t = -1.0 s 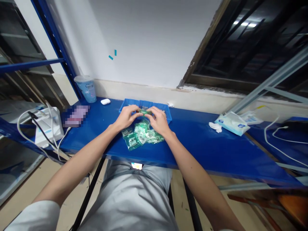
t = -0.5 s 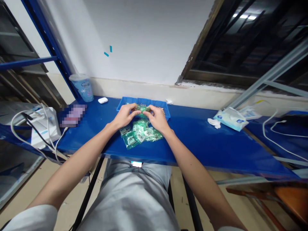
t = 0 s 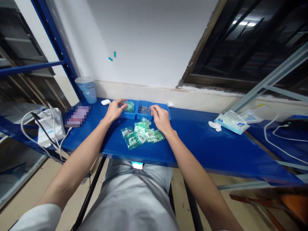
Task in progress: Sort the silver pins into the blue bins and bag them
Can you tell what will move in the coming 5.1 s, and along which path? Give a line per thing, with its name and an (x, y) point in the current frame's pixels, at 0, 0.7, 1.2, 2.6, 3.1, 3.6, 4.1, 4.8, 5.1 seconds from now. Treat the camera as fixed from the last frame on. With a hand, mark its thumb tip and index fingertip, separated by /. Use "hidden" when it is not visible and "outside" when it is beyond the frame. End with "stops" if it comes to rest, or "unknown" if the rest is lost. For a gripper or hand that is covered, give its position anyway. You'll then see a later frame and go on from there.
small green bag of pins: (131, 141) (133, 141) (136, 128) (141, 111) (142, 111) (142, 108) (142, 111) (130, 102) (131, 107)
left hand: (127, 104)/(127, 101) (128, 103)/(130, 104) (130, 102)/(133, 104) (142, 112)/(139, 113) (140, 109)/(139, 111) (140, 109)/(135, 112) (142, 111)/(136, 114) (129, 99)/(125, 102) (125, 98)/(125, 98)
right hand: (151, 109)/(148, 110) (129, 150)/(131, 142) (135, 117)/(135, 121) (144, 111)/(144, 113) (147, 109)/(146, 109) (145, 109)/(145, 112) (142, 111)/(144, 112) (148, 108)/(146, 110) (143, 111)/(142, 115)

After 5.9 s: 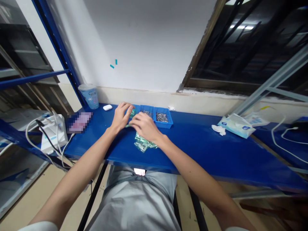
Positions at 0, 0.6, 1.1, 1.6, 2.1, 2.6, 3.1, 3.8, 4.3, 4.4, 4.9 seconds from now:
small green bag of pins: (130, 125) (142, 116) (144, 115) (142, 116) (131, 107) (132, 113) (132, 113) hidden hidden hidden hidden
small green bag of pins: hidden (142, 133) (142, 133) (142, 133) (142, 133) (142, 133) (142, 134) (146, 124) (144, 118) stops
left hand: (131, 106)/(135, 109) (142, 117)/(139, 118) (142, 117)/(139, 113) (139, 116)/(142, 114) (128, 105)/(128, 109) (125, 112)/(127, 112) (129, 110)/(130, 116) (143, 122)/(147, 121) (144, 118)/(137, 123) (144, 117)/(138, 123) (146, 121)/(142, 122)
right hand: (131, 124)/(129, 126) (143, 118)/(143, 119) (147, 118)/(147, 107) (148, 118)/(144, 115) (148, 117)/(148, 121) (142, 125)/(144, 130) (139, 133)/(141, 132) (147, 116)/(148, 118) (144, 120)/(148, 122) (144, 120)/(149, 124) (149, 116)/(150, 112)

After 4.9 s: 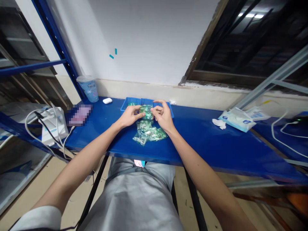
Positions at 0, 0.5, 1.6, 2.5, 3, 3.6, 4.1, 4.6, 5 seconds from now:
small green bag of pins: (147, 112) (147, 108) (132, 105) (132, 105) (132, 105) (132, 105) (132, 105) hidden hidden
small green bag of pins: (140, 139) (140, 139) (140, 139) (147, 113) (144, 110) (143, 112) (143, 111) (142, 109) (145, 106)
left hand: (147, 114)/(142, 115) (144, 108)/(143, 105) (134, 106)/(137, 106) (146, 119)/(146, 103) (143, 116)/(136, 116) (143, 116)/(137, 118) (141, 116)/(135, 118) (140, 114)/(135, 115) (138, 109)/(141, 107)
right hand: (150, 109)/(151, 104) (150, 108)/(151, 109) (138, 138)/(141, 131) (149, 109)/(151, 112) (144, 114)/(147, 113) (143, 117)/(146, 118) (145, 115)/(145, 109) (147, 115)/(142, 113) (147, 114)/(143, 113)

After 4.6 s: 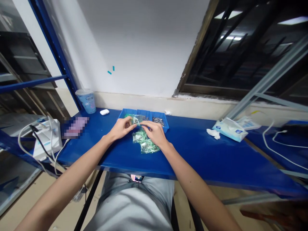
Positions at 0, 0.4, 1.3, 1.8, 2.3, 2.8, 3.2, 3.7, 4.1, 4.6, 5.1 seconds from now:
small green bag of pins: (138, 120) (141, 118) (130, 117) (130, 117) (130, 117) (130, 117) (130, 117) hidden hidden hidden hidden
small green bag of pins: (139, 137) (139, 137) (139, 137) (139, 134) (140, 125) (138, 129) (140, 127) (124, 110) (129, 118) (129, 118) hidden
left hand: (137, 125)/(132, 126) (135, 121)/(138, 118) (126, 114)/(125, 120) (133, 120)/(133, 123) (139, 127)/(134, 130) (137, 132)/(133, 133) (139, 130)/(135, 131) (124, 111)/(121, 114) (127, 115)/(128, 114) (127, 116)/(127, 120) (136, 122)/(137, 124)
right hand: (143, 126)/(138, 124) (143, 125)/(139, 124) (136, 141)/(135, 135) (136, 133)/(134, 133) (139, 126)/(142, 130) (138, 130)/(143, 135) (140, 129)/(142, 130) (147, 119)/(148, 124) (140, 128)/(143, 132) (141, 132)/(142, 132) (140, 133)/(141, 134)

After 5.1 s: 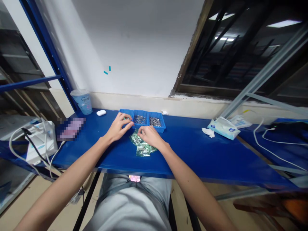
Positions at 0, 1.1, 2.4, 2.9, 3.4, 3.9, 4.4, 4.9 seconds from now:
small green bag of pins: (136, 136) (138, 122) (136, 126) (137, 122) (135, 127) (126, 118) (126, 118) hidden
small green bag of pins: hidden (138, 135) (138, 135) (138, 135) (138, 135) (138, 135) (139, 133) (139, 124)
left hand: (133, 123)/(134, 125) (136, 125)/(132, 130) (136, 128)/(133, 128) (134, 123)/(135, 115) (136, 126)/(130, 132) (122, 106)/(120, 107) (127, 114)/(130, 114) (138, 125)/(138, 121)
right hand: (137, 134)/(138, 135) (138, 127)/(139, 128) (137, 129)/(137, 123) (141, 125)/(137, 124) (136, 129)/(142, 134) (140, 126)/(144, 133) (137, 138)/(139, 133) (142, 124)/(142, 129)

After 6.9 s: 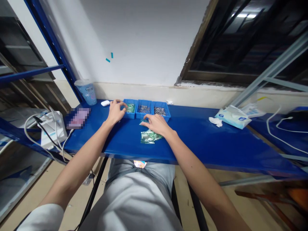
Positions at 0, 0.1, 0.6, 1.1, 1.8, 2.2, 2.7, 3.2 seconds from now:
small green bag of pins: (144, 124) (145, 123) (144, 113) (145, 110) (143, 115) (143, 113) (143, 110) (129, 107)
left hand: (126, 107)/(127, 106) (127, 106)/(129, 105) (135, 109)/(138, 101) (141, 112)/(142, 114) (143, 114)/(142, 113) (140, 111)/(141, 110) (140, 109)/(138, 112) (122, 96)/(121, 97)
right hand: (142, 123)/(144, 120) (141, 126)/(144, 121) (148, 110)/(148, 114) (148, 113)/(145, 110) (145, 114)/(145, 109) (146, 112)/(148, 110) (145, 111)/(146, 115) (146, 112)/(148, 119)

